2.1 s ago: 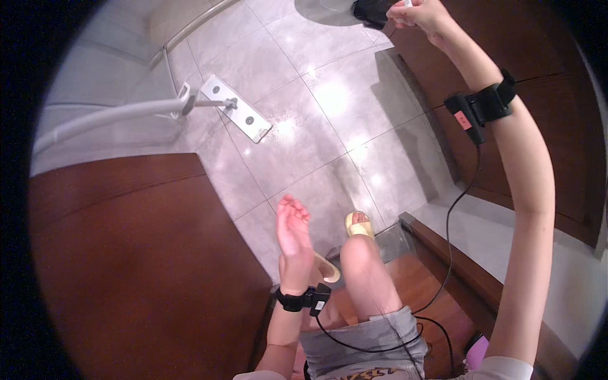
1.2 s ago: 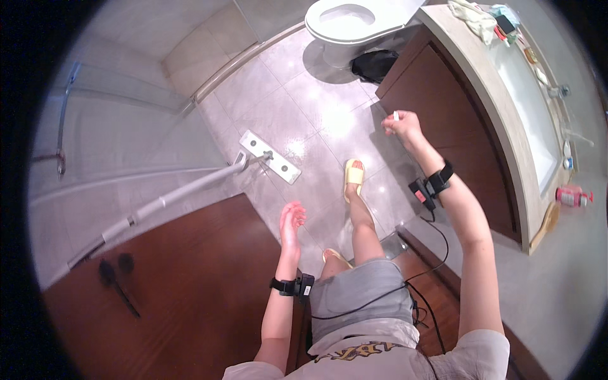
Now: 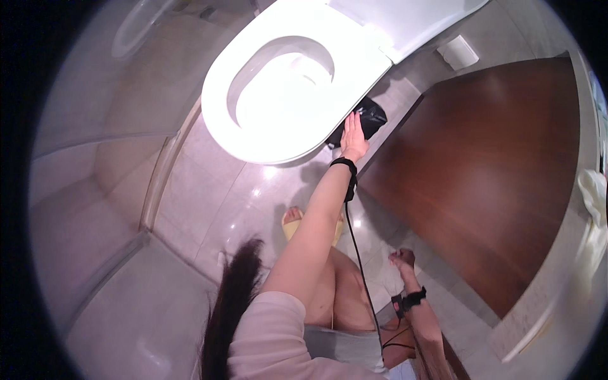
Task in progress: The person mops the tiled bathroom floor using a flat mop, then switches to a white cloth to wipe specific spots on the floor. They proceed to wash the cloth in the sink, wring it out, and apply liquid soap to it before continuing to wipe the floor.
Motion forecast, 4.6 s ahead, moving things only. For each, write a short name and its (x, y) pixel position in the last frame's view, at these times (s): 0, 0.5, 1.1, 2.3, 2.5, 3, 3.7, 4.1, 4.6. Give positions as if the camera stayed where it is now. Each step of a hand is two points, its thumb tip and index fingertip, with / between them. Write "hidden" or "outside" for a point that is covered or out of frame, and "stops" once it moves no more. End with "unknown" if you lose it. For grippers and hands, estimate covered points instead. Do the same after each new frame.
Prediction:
small white scrap: (397, 255) (391, 255) (352, 146) (356, 131) (361, 133) (374, 109) (353, 154) (367, 115) hidden
black trash bag: (366, 119) (358, 131) (354, 132) (353, 152) (350, 155) (347, 157) (348, 161) (344, 162) (350, 163)
left hand: (367, 141)/(356, 112) (355, 162)/(353, 150) (335, 161)/(336, 154) (320, 155)/(318, 154) (324, 166)/(315, 160) (321, 186)/(323, 173) (329, 183)/(336, 179) stops
right hand: (391, 257)/(395, 257) (382, 258)/(386, 259) (340, 149)/(342, 148) (348, 139)/(349, 138) (361, 139)/(362, 135) (365, 107)/(364, 106) (359, 163)/(357, 158) (361, 126)/(359, 126) (357, 151)/(356, 140)

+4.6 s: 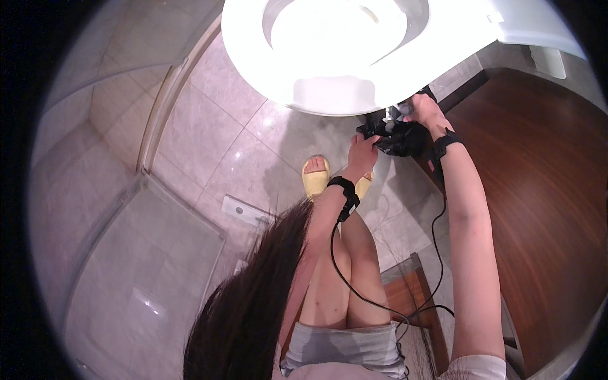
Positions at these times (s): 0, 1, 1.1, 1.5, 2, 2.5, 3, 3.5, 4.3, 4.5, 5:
black trash bag: (399, 128) (395, 125) (404, 123) (420, 93) (419, 110) (419, 110) (419, 110) hidden hidden hidden hidden
left hand: (374, 147)/(380, 137) (370, 143)/(374, 139) (377, 141)/(380, 139) (387, 127)/(386, 109) unknown
right hand: (410, 116)/(410, 103) (414, 96)/(419, 93) (442, 87)/(442, 89) (455, 65)/(468, 62) (560, 354)/(545, 306) unknown

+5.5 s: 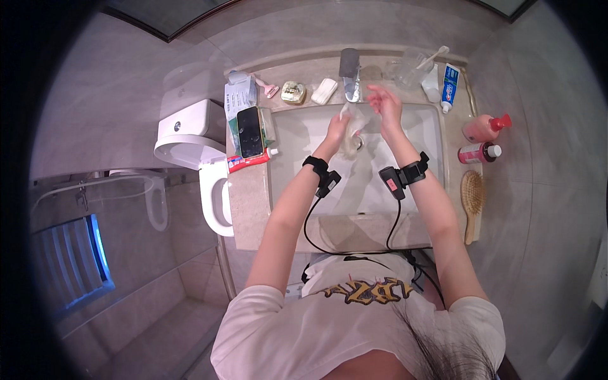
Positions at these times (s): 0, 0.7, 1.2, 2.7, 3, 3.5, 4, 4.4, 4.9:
white cloth: (352, 131) (327, 152) (335, 141) (357, 135) (340, 142) (352, 131) (353, 130) (354, 132) (351, 135)
left hand: (348, 112)/(352, 113) (317, 138)/(325, 137) (324, 125)/(330, 122) (347, 150)/(344, 152) (326, 143)/(326, 141) (339, 119)/(353, 118) (341, 115)/(351, 120) (344, 117)/(345, 122) (341, 137)/(333, 135)
right hand: (377, 93)/(369, 89) (359, 113)/(352, 111) (357, 118)/(352, 115) (377, 105)/(375, 101) (355, 117)/(353, 116) (368, 116)/(359, 115) (365, 117)/(356, 115) (359, 123)/(354, 126) (360, 121)/(364, 119)

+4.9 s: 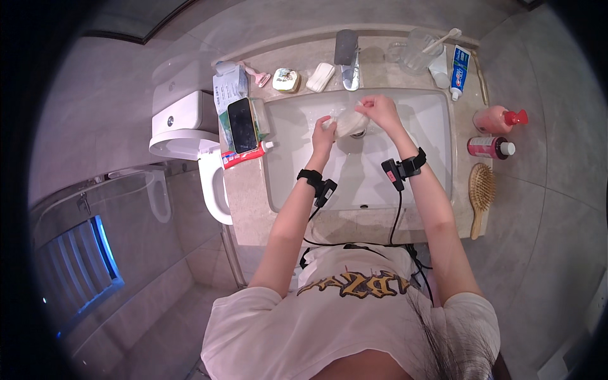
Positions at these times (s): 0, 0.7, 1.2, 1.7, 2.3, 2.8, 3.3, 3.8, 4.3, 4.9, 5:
white cloth: (349, 123) (351, 120) (349, 117) (349, 120) (347, 120) (356, 118) (354, 113) (351, 117) (365, 108) (354, 115) (351, 116)
left hand: (338, 124)/(330, 122) (338, 107)/(351, 105) (341, 110)/(348, 107) (334, 101)/(348, 106) (315, 98)/(333, 88) (332, 106)/(341, 94) (353, 116)/(355, 111) (347, 145)/(345, 141) (336, 120)/(347, 118) (320, 104)/(334, 108) (329, 107)/(335, 112)
right hand: (357, 109)/(362, 106) (363, 111)/(362, 100) (364, 119)/(361, 112) (361, 102)/(358, 103) (375, 90)/(378, 89) (361, 103)/(359, 100) (358, 98)/(353, 96) (370, 91)/(365, 88) (395, 93)/(390, 90) (371, 101)/(367, 96) (365, 99)/(363, 94)

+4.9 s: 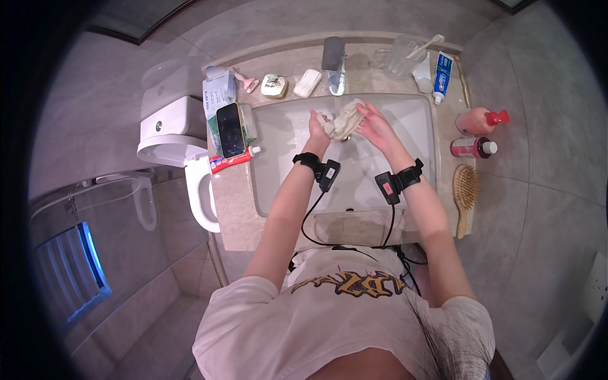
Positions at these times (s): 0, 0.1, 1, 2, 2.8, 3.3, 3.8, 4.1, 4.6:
white cloth: (343, 121) (340, 121) (337, 134) (350, 142) (350, 159) (346, 162) (365, 153) (369, 150) (384, 163)
left hand: (310, 110)/(323, 113) (319, 112)/(324, 118) (339, 127)/(344, 126) (318, 123)/(333, 122) (342, 139)/(352, 141) (338, 138)/(348, 146) (351, 131)/(363, 132) (361, 135)/(373, 137) (364, 136)/(383, 132)
right hand: (360, 106)/(357, 101) (354, 104)/(352, 99) (351, 90)/(333, 71) (385, 140)/(366, 133) (353, 170)/(351, 155) (350, 176)/(340, 161) (398, 163)/(386, 150) (386, 150)/(382, 138) (401, 147)/(394, 136)

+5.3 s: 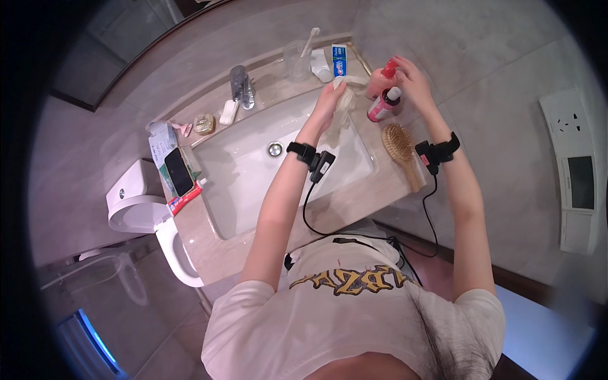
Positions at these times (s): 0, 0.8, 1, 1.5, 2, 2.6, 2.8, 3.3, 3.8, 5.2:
white cloth: (346, 100) (367, 88) (368, 90) (369, 87) (342, 79) (316, 101) (322, 105) (338, 106) (343, 92) (371, 83)
left hand: (344, 83)/(351, 82) (366, 72)/(370, 75) (369, 75)/(374, 78) (376, 73)/(379, 76) (344, 68)/(348, 62) (275, 80)/(280, 77) (301, 105)/(299, 93) (325, 94)/(331, 100) (331, 76)/(341, 77) (363, 68)/(372, 69)
right hand: (399, 72)/(394, 59) (396, 77)/(385, 61) (398, 75)/(387, 59) (398, 79)/(384, 59) (368, 105)/(370, 83) (338, 112)/(335, 107) (345, 103)/(340, 101) (348, 91)/(344, 102) (392, 71)/(390, 57) (393, 77)/(390, 55)

